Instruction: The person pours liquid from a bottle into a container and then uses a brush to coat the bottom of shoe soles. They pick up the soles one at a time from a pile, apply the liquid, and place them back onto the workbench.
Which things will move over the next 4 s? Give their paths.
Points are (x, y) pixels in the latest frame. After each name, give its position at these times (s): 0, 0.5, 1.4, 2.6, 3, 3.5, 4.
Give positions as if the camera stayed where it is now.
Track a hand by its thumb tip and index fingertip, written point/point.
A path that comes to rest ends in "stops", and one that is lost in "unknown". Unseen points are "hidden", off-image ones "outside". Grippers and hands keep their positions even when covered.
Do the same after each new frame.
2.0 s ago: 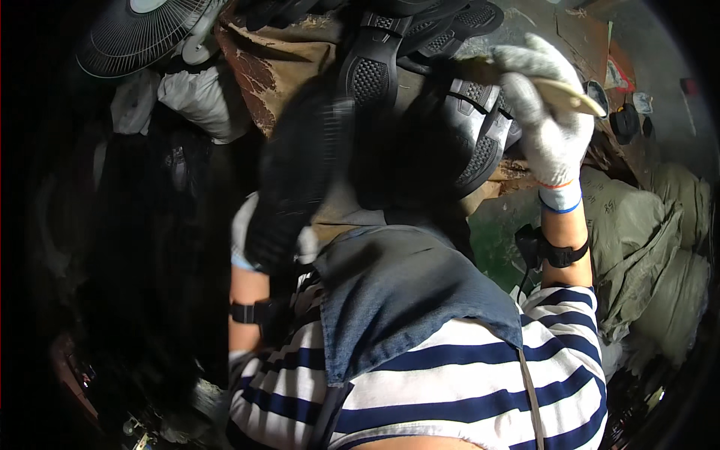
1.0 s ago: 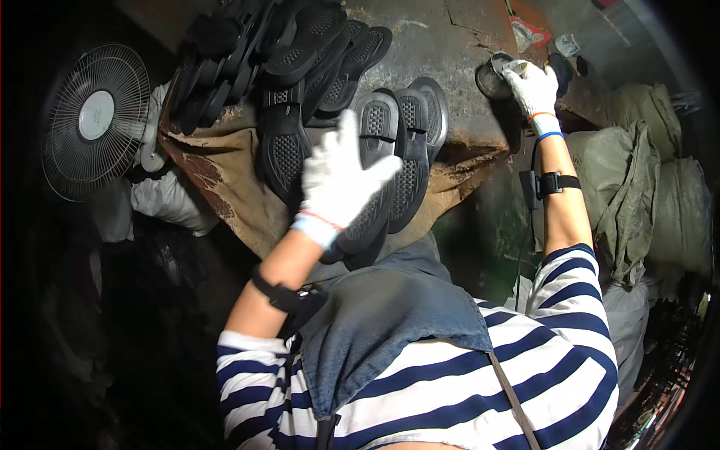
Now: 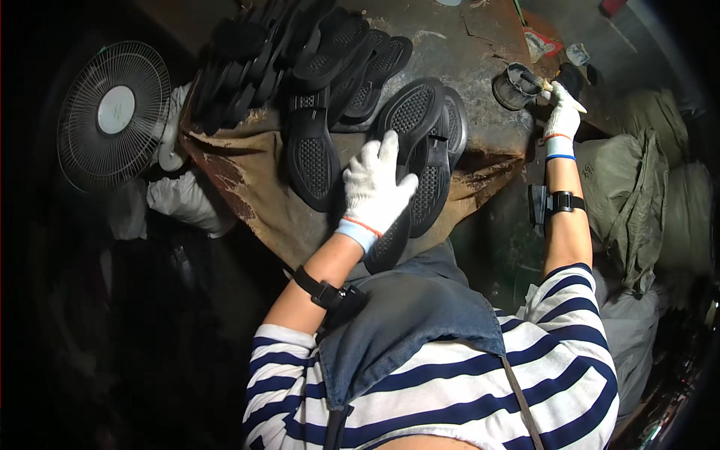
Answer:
wooden-handled brush: (550, 89) (504, 56) (412, 184) (415, 111) (424, 184) (401, 152) (390, 163)
black rubber shoe sole: (396, 146) (361, 126) (367, 125) (373, 193) (372, 194) (371, 194) (355, 145)
left hand: (409, 180)/(387, 134) (323, 132)/(385, 124) (352, 133)/(373, 124) (344, 185)/(389, 193) (343, 194)/(379, 201) (342, 194)/(379, 198) (327, 152)/(358, 146)
right hand: (554, 85)/(548, 81) (527, 66)/(520, 55) (404, 191)/(398, 176) (398, 115)/(400, 109) (409, 181)/(412, 178) (397, 141)/(391, 136) (377, 170)/(376, 154)

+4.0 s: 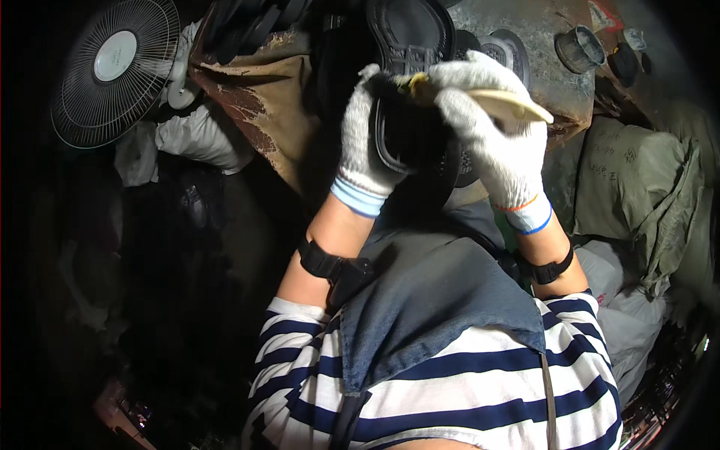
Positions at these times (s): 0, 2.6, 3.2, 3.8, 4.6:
wooden-handled brush: (461, 96) (606, 49) (604, 46) (549, 2) (523, 92)
black rubber shoe sole: (420, 161) (420, 161) (395, 126) (469, 72) (432, 59)
left hand: (372, 76)/(415, 71) (257, 243)/(269, 229) (357, 178)/(387, 120) (412, 63)/(478, 75) (367, 48)/(419, 48)
right hand: (444, 102)/(443, 82) (597, 47)/(602, 44) (611, 50)/(603, 42) (574, 25)/outside (507, 96)/(504, 77)

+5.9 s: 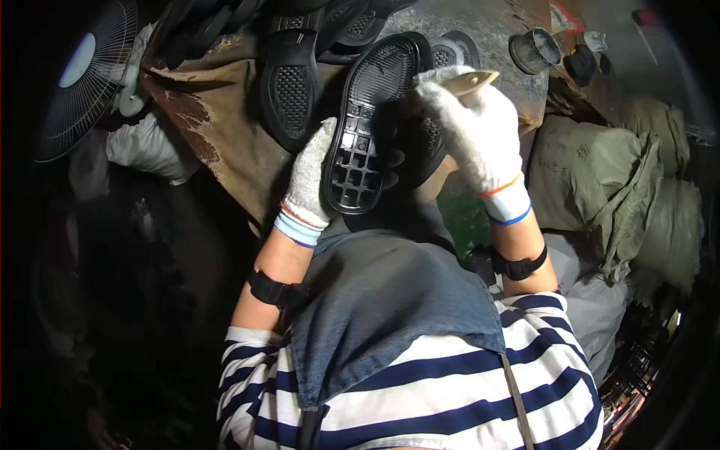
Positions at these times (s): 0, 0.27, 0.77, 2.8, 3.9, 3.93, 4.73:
wooden-handled brush: (444, 89) (417, 47) (403, 161) (572, 19) (545, 44) (547, 45) (539, 11)
black rubber shoe sole: (369, 124) (369, 122) (341, 61) hidden hidden hidden hidden
black rubber shoe sole: (391, 159) (391, 159) (391, 159) (391, 159) (396, 147) (397, 146) (446, 42)
left hand: (326, 120)/(380, 120) (334, 114)/(390, 119) (292, 57)/(364, 57) (228, 330)/(225, 318) (383, 107)/(416, 106) (379, 104)/(413, 101) (375, 40)/(447, 63)
right hand: (430, 78)/(434, 72) (404, 52)/(401, 43) (386, 177)/(382, 149) (576, 24)/(574, 10) (536, 41)/(540, 39) (540, 42)/(543, 41) (547, 25)/(546, 10)

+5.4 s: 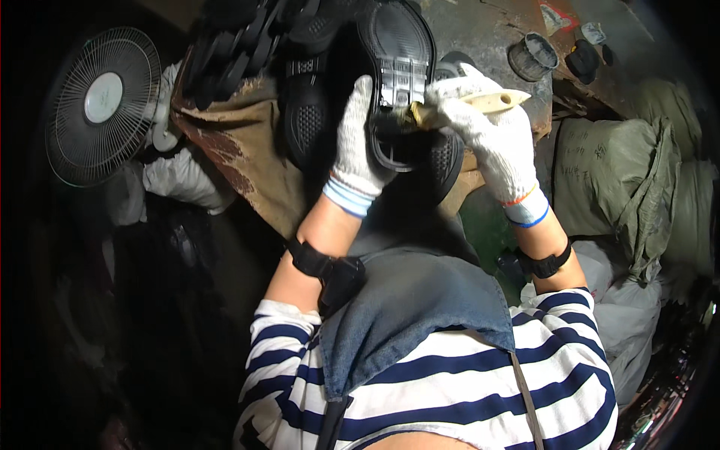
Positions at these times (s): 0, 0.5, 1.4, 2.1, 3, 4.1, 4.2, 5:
wooden-handled brush: (450, 110) (482, 78) (470, 82) (440, 111) (433, 104) (561, 52) (555, 50) (567, 41)
black rubber shoe sole: (399, 84) (402, 102) (407, 143) (397, 142) (360, 105) hidden hidden hidden
black rubber shoe sole: (419, 123) (419, 123) (419, 123) (419, 123) (419, 123) (419, 123) (419, 123) (386, 101)
left hand: (355, 85)/(411, 81) (361, 93)/(406, 108) (377, 132)/(419, 137) (371, 133)/(415, 143) (331, 121)/(355, 101) (261, 287)/(250, 277) (271, 269)/(260, 252) (344, 106)/(409, 99)
right hand: (447, 109)/(437, 96) (466, 84)/(465, 75) (456, 85)/(462, 85) (434, 108)/(428, 99) (414, 111)/(415, 100) (551, 57)/(551, 53) (545, 51)/(543, 47) (576, 55)/(574, 43)

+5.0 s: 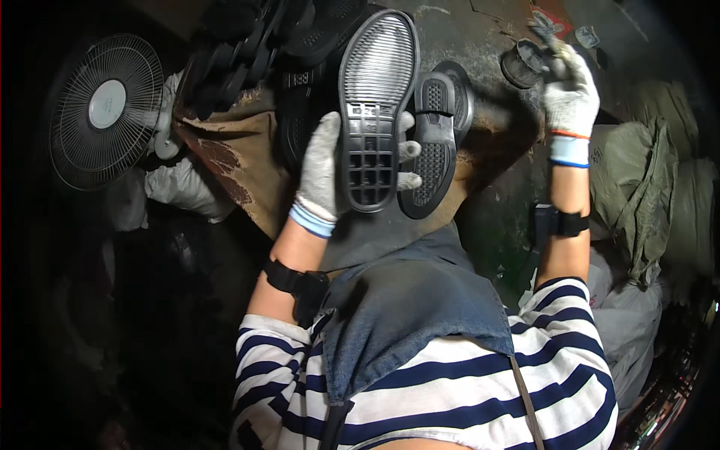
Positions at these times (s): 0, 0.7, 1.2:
wooden-handled brush: (556, 45) (443, 102) (465, 124)
black rubber shoe sole: (375, 112) (411, 117) (398, 109)
left hand: (333, 119)/(397, 110) (369, 112)/(425, 114) (349, 102)/(392, 108)
right hand: (566, 59)/(564, 47) (438, 99)/(432, 89) (450, 131)/(447, 118)

